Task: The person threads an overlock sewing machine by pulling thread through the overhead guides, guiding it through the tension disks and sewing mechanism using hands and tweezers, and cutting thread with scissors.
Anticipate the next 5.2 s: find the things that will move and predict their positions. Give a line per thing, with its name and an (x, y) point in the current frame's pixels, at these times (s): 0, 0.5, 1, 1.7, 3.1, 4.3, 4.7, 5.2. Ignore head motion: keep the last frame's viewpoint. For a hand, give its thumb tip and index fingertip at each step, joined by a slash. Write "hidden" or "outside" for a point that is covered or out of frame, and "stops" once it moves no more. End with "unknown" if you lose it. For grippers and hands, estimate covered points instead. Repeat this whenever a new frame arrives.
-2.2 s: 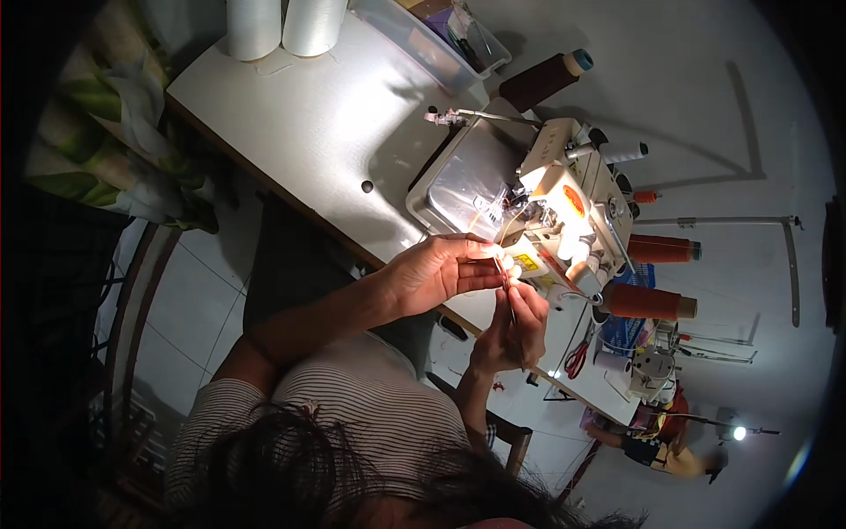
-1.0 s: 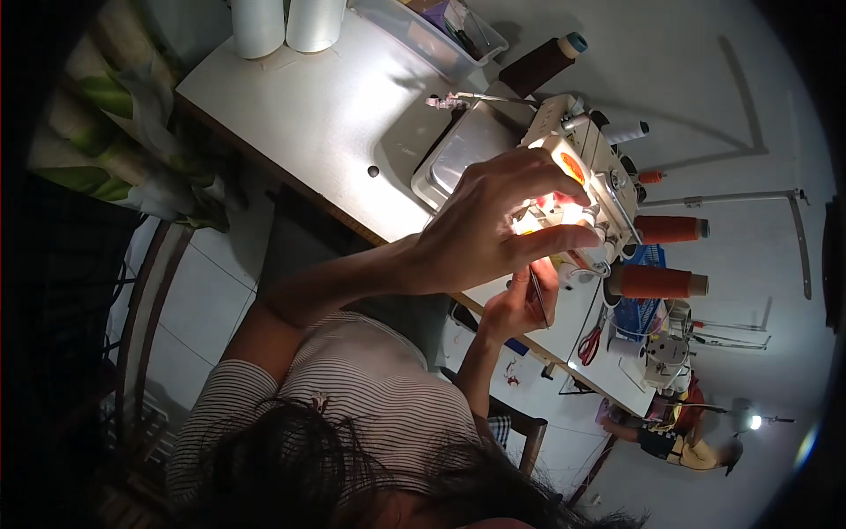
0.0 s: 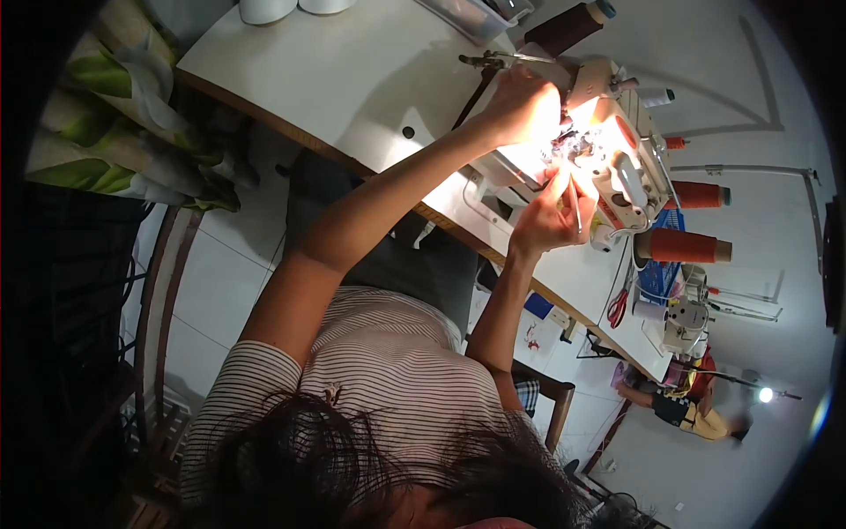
metal tweezers: (575, 201) (561, 198) (562, 200) (560, 195) (561, 188) (563, 188) (564, 193) (579, 207)
left hand: (554, 128)/(546, 120) (569, 131)/(555, 116) (570, 131)/(555, 119) (564, 132)/(556, 121) (572, 136)/(559, 123) (572, 133)/(563, 123) (566, 131)/(557, 121) (560, 115)/(542, 109)
right hand: (567, 175)/(566, 173) (558, 172)/(562, 171) (558, 169)/(563, 169) (551, 168)/(556, 167) (551, 165)/(563, 166) (550, 165)/(562, 167) (556, 166)/(560, 165) (579, 203)/(575, 198)

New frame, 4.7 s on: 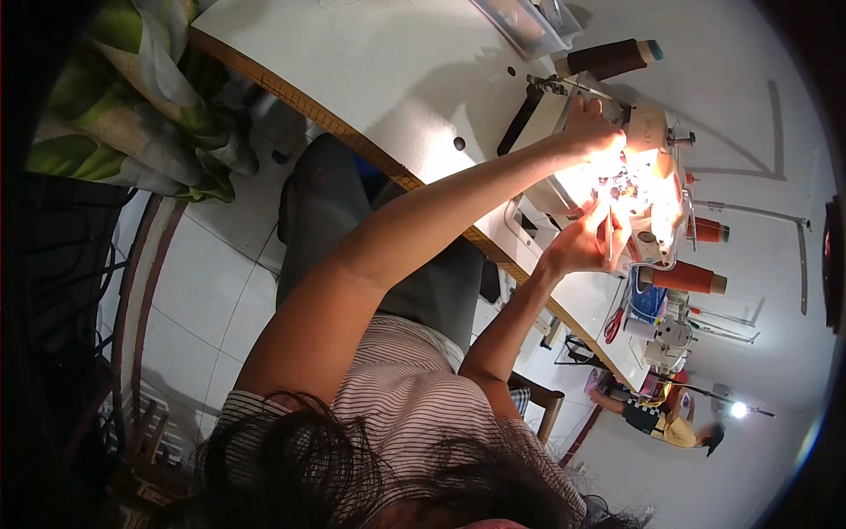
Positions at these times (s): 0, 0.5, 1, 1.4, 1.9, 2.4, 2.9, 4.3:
metal tweezers: (609, 231) (622, 248) (607, 210) (609, 212) (600, 194) (580, 243) (587, 280) hidden
left hand: (606, 165)/(598, 154) (608, 152)/(591, 143) (598, 149)/(594, 147) (601, 151)/(594, 148) (604, 132)/(602, 140) (595, 145)/(601, 143) (589, 175)/(594, 158) (601, 160)/(597, 163)
right hand: (605, 205)/(609, 205) (624, 245)/(619, 238) (611, 201)/(611, 194) (599, 203)/(604, 207) (592, 200)/(608, 180) (593, 231)/(600, 223) (585, 268)/(589, 261) (619, 309)/(620, 308)

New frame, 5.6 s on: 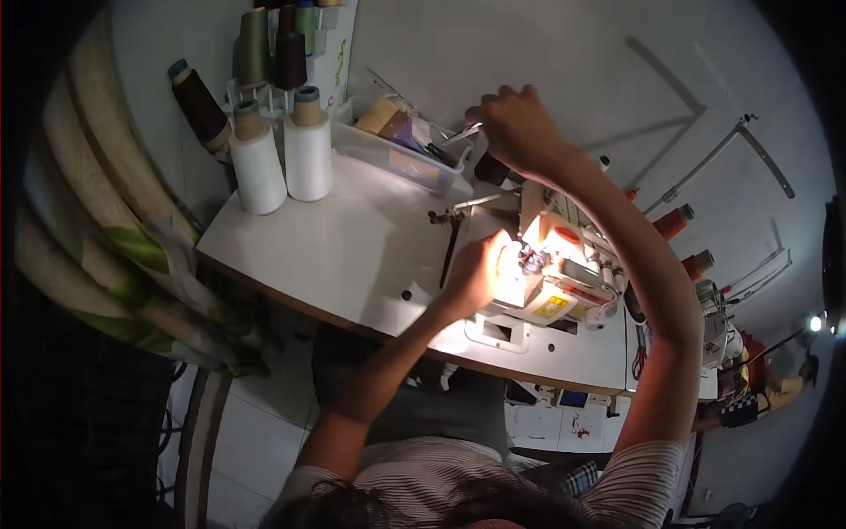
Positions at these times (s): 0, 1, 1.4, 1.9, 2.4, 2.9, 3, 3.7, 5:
metal presser foot arm: (451, 213) (454, 215) (497, 217) (515, 259) (511, 261) (511, 261) (511, 261) hidden hidden
left hand: (509, 252)/(504, 250) (496, 238)/(490, 244) (483, 228)/(485, 241) (491, 218)/(496, 229) (500, 238)/(502, 239) (507, 243)/(507, 242) (507, 246)/(509, 245) (514, 245)/(516, 243) (502, 239)/(507, 240)
right hand: (490, 129)/(476, 127) (473, 211)/(468, 204) (505, 210)/(499, 204) (516, 241)/(511, 235) (545, 177)/(556, 183) (548, 170)/(567, 177) (549, 171)/(568, 179) (570, 177)/(569, 169) (581, 173)/(578, 170)

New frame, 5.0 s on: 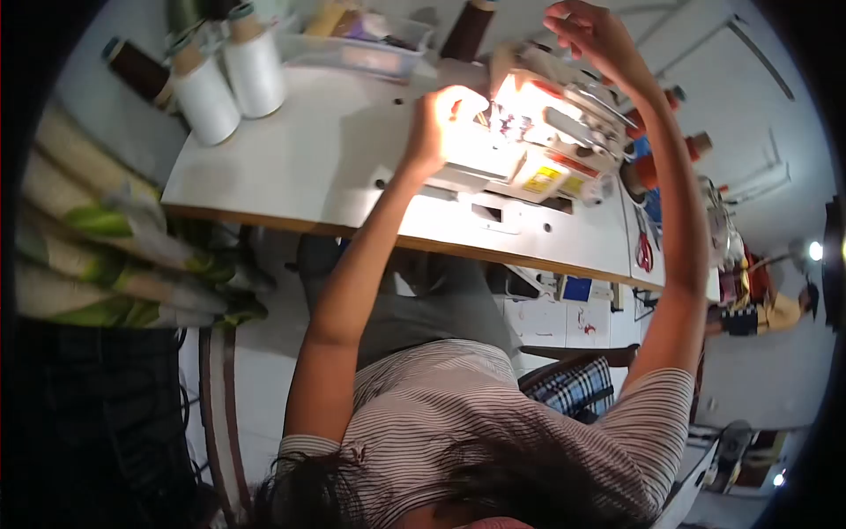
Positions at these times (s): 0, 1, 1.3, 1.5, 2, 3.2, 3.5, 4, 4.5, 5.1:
left hand: (475, 106)/(480, 107) (465, 86)/(465, 108) (464, 87)/(457, 109) (465, 89)/(458, 110) (482, 98)/(467, 113) (473, 93)/(462, 112) (467, 90)/(465, 113) (463, 89)/(463, 108) (467, 90)/(461, 109) (462, 82)/(463, 99)
right hand: (554, 26)/(551, 27) (607, 159)/(597, 147) (605, 147)/(593, 151) (595, 143)/(583, 153) (602, 147)/(593, 143) (611, 217)/(605, 216) (614, 221)/(606, 220) (603, 234)/(599, 230) (587, 277)/(596, 249) (609, 226)/(601, 231)

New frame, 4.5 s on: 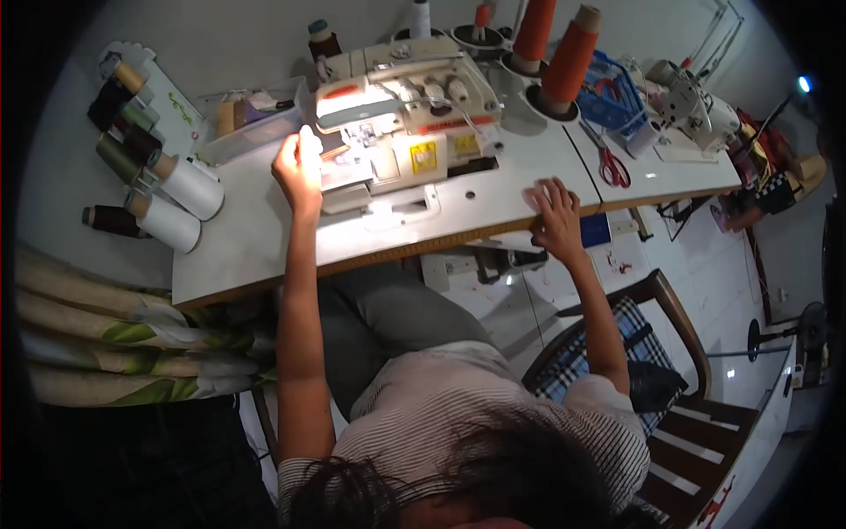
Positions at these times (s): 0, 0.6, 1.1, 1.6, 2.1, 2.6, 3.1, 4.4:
orange sewing thread: (334, 152) (325, 148) (321, 146) (317, 148) (309, 153) (289, 170) (276, 178) hidden
left hand: (304, 130)/(314, 144) (294, 129)/(304, 139) (291, 127)/(301, 141) (274, 137)/(284, 149) (253, 151)/(264, 160) (250, 163)/(259, 172) (235, 175)/(244, 181) (255, 207)/(247, 211)
right hand: (542, 224)/(532, 192) (537, 161)/(533, 171) (528, 160)/(523, 168) (526, 161)/(521, 169) (526, 161)/(521, 168) (529, 164)/(523, 170) (528, 165)/(523, 170) (600, 289)/(584, 266)

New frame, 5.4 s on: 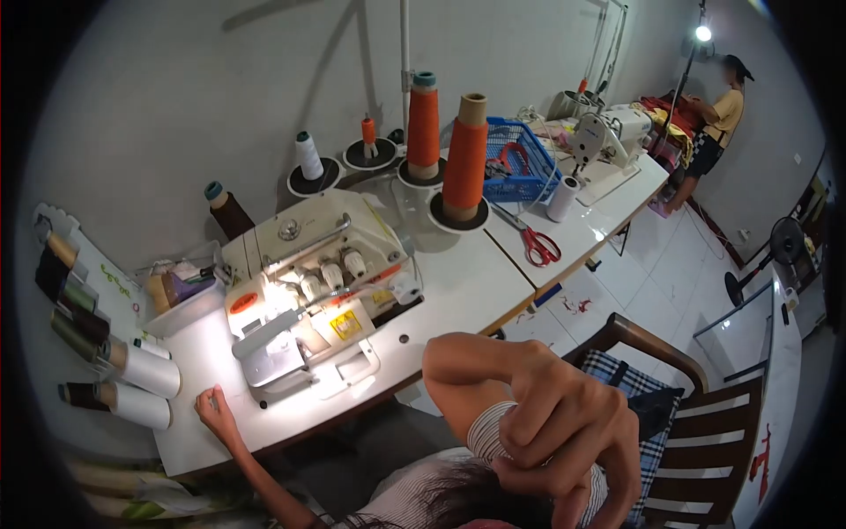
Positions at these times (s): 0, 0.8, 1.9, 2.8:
right hand: (592, 515)/outside (510, 432)/(485, 450) (673, 281)/(668, 249) (486, 171)/(488, 163)

